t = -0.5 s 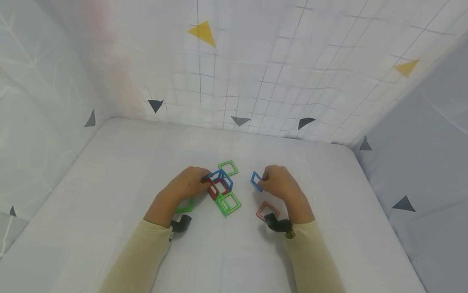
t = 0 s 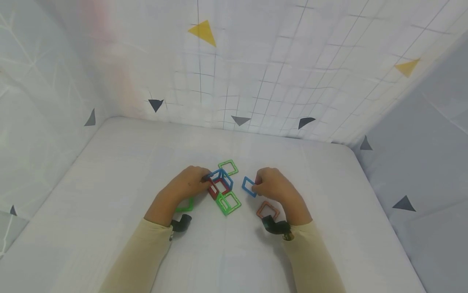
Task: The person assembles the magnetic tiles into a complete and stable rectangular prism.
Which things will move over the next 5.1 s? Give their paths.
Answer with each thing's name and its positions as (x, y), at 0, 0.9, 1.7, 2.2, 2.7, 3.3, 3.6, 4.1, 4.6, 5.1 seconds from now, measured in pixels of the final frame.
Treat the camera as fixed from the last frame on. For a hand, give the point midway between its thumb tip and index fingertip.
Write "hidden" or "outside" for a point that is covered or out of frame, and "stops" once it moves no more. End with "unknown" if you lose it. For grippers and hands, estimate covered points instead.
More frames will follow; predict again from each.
multicolored magnetic tile box assembly: (222, 191) (222, 191) (223, 191) (223, 191) (225, 191) (231, 193) (234, 194) (235, 194) (236, 194) (237, 189)
blue square magnetic tile: (249, 186) (242, 191) (238, 192) (238, 192) (238, 193) (244, 199) (247, 202) (247, 203) (247, 202) (242, 203)
left hand: (216, 181) (216, 182) (217, 182) (217, 181) (215, 184) (222, 182) (226, 183) (233, 192) (235, 191) (230, 189)
right hand: (259, 189) (252, 194) (247, 196) (245, 195) (244, 178) (241, 175) (241, 176) (243, 178) (246, 178) (253, 178)

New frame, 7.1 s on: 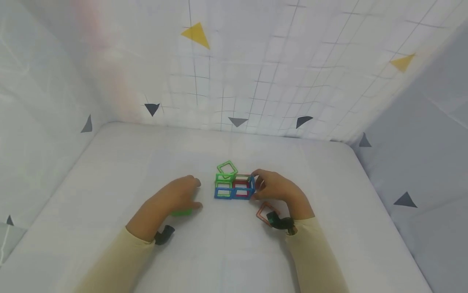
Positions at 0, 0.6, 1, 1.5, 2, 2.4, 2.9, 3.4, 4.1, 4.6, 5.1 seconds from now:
green square magnetic tile: (182, 211) (187, 204) (188, 204) (189, 199) (193, 192) (195, 187) (206, 185) (213, 185) stops
left hand: (205, 197) (193, 208) (193, 206) (195, 203) (201, 191) (204, 187) (213, 184) (219, 183) stops

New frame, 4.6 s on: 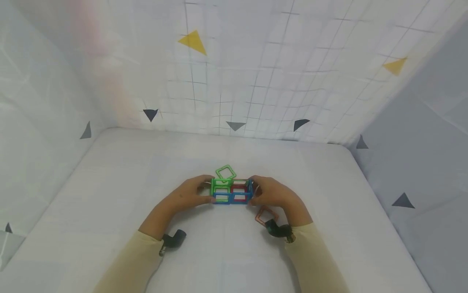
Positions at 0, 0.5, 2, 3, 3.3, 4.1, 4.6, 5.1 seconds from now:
orange square magnetic tile: (266, 216) (266, 216) (262, 213) (240, 186) (233, 185) (224, 185) stops
right hand: (253, 195) (258, 199) (270, 216) (246, 190) (240, 190) (231, 188) (228, 189) (228, 187)

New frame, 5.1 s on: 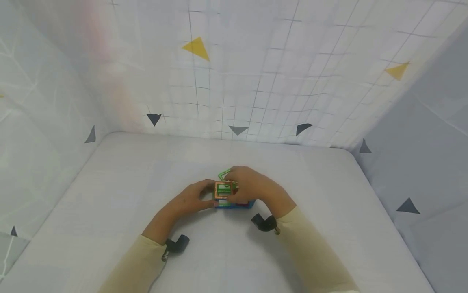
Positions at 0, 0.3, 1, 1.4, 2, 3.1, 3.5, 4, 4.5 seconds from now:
green square magnetic tile: (226, 176) (226, 176) (226, 176) (226, 176) (228, 176) (234, 174) (240, 170) (246, 173) (247, 182)
right hand: (230, 191) (233, 182) (241, 171) (243, 170) (235, 177) (240, 176) (247, 172) (253, 177) (255, 186)

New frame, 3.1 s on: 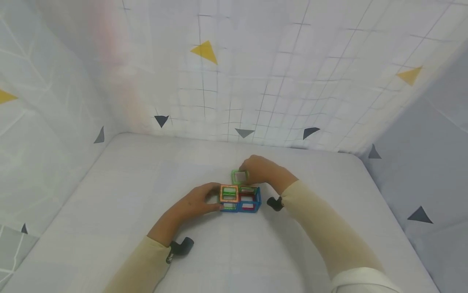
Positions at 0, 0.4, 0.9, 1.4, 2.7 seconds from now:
green square magnetic tile: (241, 177) (246, 174) (252, 177) (253, 186) (251, 194)
right hand: (246, 180) (253, 176) (258, 181) (261, 190) (256, 196)

